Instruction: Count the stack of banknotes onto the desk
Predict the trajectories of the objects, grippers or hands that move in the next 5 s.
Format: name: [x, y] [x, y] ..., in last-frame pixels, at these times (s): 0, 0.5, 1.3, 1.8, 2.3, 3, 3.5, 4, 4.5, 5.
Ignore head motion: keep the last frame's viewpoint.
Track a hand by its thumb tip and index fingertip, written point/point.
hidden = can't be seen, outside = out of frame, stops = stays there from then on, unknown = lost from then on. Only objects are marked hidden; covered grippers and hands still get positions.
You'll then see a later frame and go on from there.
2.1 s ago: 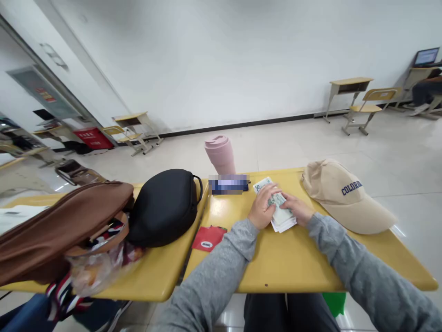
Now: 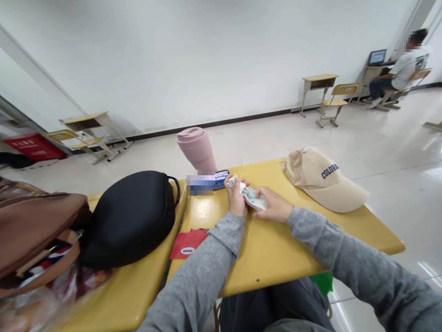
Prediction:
stack of banknotes: [248, 194] [251, 189] [248, 198] [255, 191] [264, 180] [266, 177] [254, 179] [255, 192] [263, 180] [260, 179]
left hand: [237, 179]/[232, 175] [237, 176]/[237, 174] [224, 178]/[238, 177] [237, 179]/[244, 178] [250, 183]/[245, 181] [262, 189]/[257, 181] [249, 182]/[245, 179] [253, 186]/[250, 179] [254, 192]/[254, 189] [258, 191]/[254, 188]
right hand: [255, 215]/[259, 200] [257, 199]/[259, 195] [258, 207]/[249, 185] [258, 198]/[252, 192] [272, 178]/[275, 183] [273, 177]/[276, 176] [268, 180]/[271, 172] [260, 200]/[256, 195] [267, 189]/[267, 186] [264, 190]/[265, 187]

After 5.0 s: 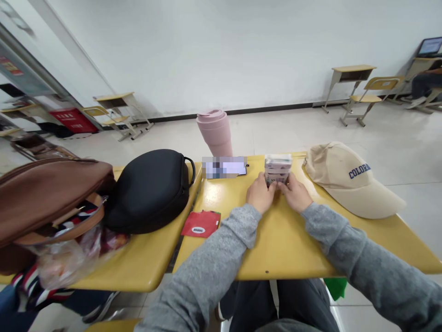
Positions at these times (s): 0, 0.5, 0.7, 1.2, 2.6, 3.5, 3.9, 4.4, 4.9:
stack of banknotes: [278, 170] [278, 168] [278, 170] [278, 170] hidden [277, 175] [277, 175] [280, 173] [284, 194]
left hand: [274, 182]/[270, 178] [271, 181]/[271, 180] [271, 181]/[271, 182] [270, 184]/[272, 181] [265, 180]/[267, 165] [272, 176]/[276, 173] [274, 179]/[277, 174] [277, 179]/[276, 175] [281, 190]/[286, 195]

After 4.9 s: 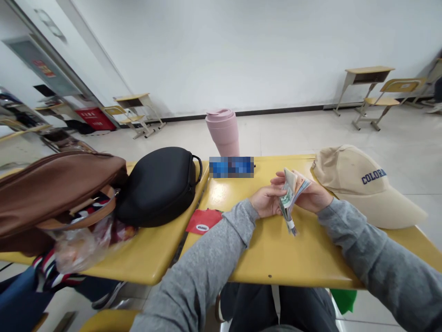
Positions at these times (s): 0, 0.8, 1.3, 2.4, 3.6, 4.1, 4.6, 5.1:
stack of banknotes: [291, 196] [295, 174] [288, 180] [291, 173] [289, 177] [284, 175] [284, 178] [279, 175]
left hand: [288, 192]/[293, 197] [271, 177]/[273, 170] unknown
right hand: [295, 187]/[279, 177] [300, 169]/[304, 165] [294, 176]/[295, 174] [294, 175]/[297, 171] [292, 173]/[291, 176] [286, 169]/[287, 174] [287, 173]/[285, 179] [289, 174]/[295, 180]

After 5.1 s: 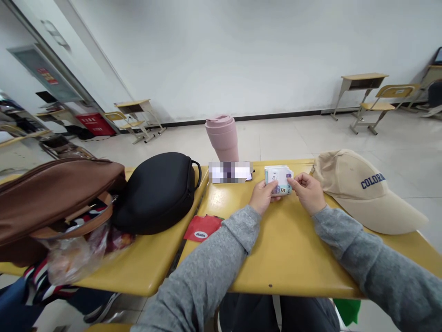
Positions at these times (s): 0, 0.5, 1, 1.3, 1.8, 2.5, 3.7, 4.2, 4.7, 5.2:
stack of banknotes: [278, 180] [280, 180] [276, 181] [277, 181] [277, 181] [277, 181] [276, 181] [279, 190] stops
left hand: [278, 180]/[279, 181] [279, 180]/[281, 182] [274, 178]/[278, 180] [277, 182]/[278, 180] [272, 178]/[277, 180] [272, 177]/[277, 179] [271, 176]/[274, 179] [275, 178]/[277, 177] [278, 180]/[278, 178] [271, 175]/[275, 178]
right hand: [289, 179]/[295, 185] [284, 182]/[284, 175] [282, 185]/[282, 172] [289, 178]/[294, 185] [287, 182]/[293, 187] [288, 181]/[293, 186] [293, 179]/[294, 191] [289, 180]/[295, 187] stops

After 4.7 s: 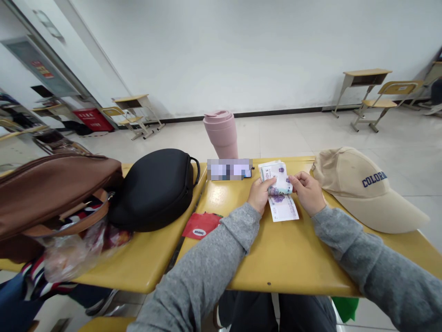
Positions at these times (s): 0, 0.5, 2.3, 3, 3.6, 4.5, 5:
stack of banknotes: [278, 188] [278, 188] [284, 205] [281, 189] stops
left hand: [277, 178]/[278, 176] [270, 172]/[274, 175] [277, 181]/[272, 181] [277, 174]/[280, 178] [276, 176]/[279, 178] [278, 177]/[280, 177] [272, 173]/[276, 174]
right hand: [290, 177]/[294, 186] [290, 179]/[292, 185] [248, 172]/[239, 171] [299, 165]/[297, 176] [287, 180]/[294, 181] [286, 179]/[297, 186] [287, 178]/[295, 186]

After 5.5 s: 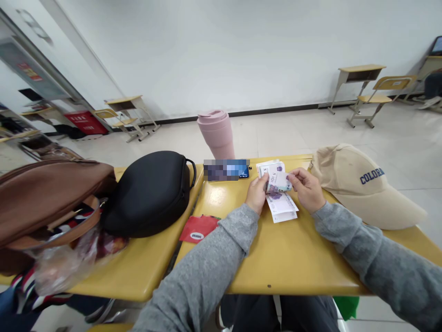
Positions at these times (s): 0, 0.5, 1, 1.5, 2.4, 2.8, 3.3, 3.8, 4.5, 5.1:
right hand: [289, 177]/[289, 180] [287, 179]/[288, 185] [286, 182]/[288, 191] [292, 179]/[288, 194] [285, 179]/[293, 187] [286, 179]/[294, 188] [288, 178]/[289, 180] [291, 176]/[292, 186] stops

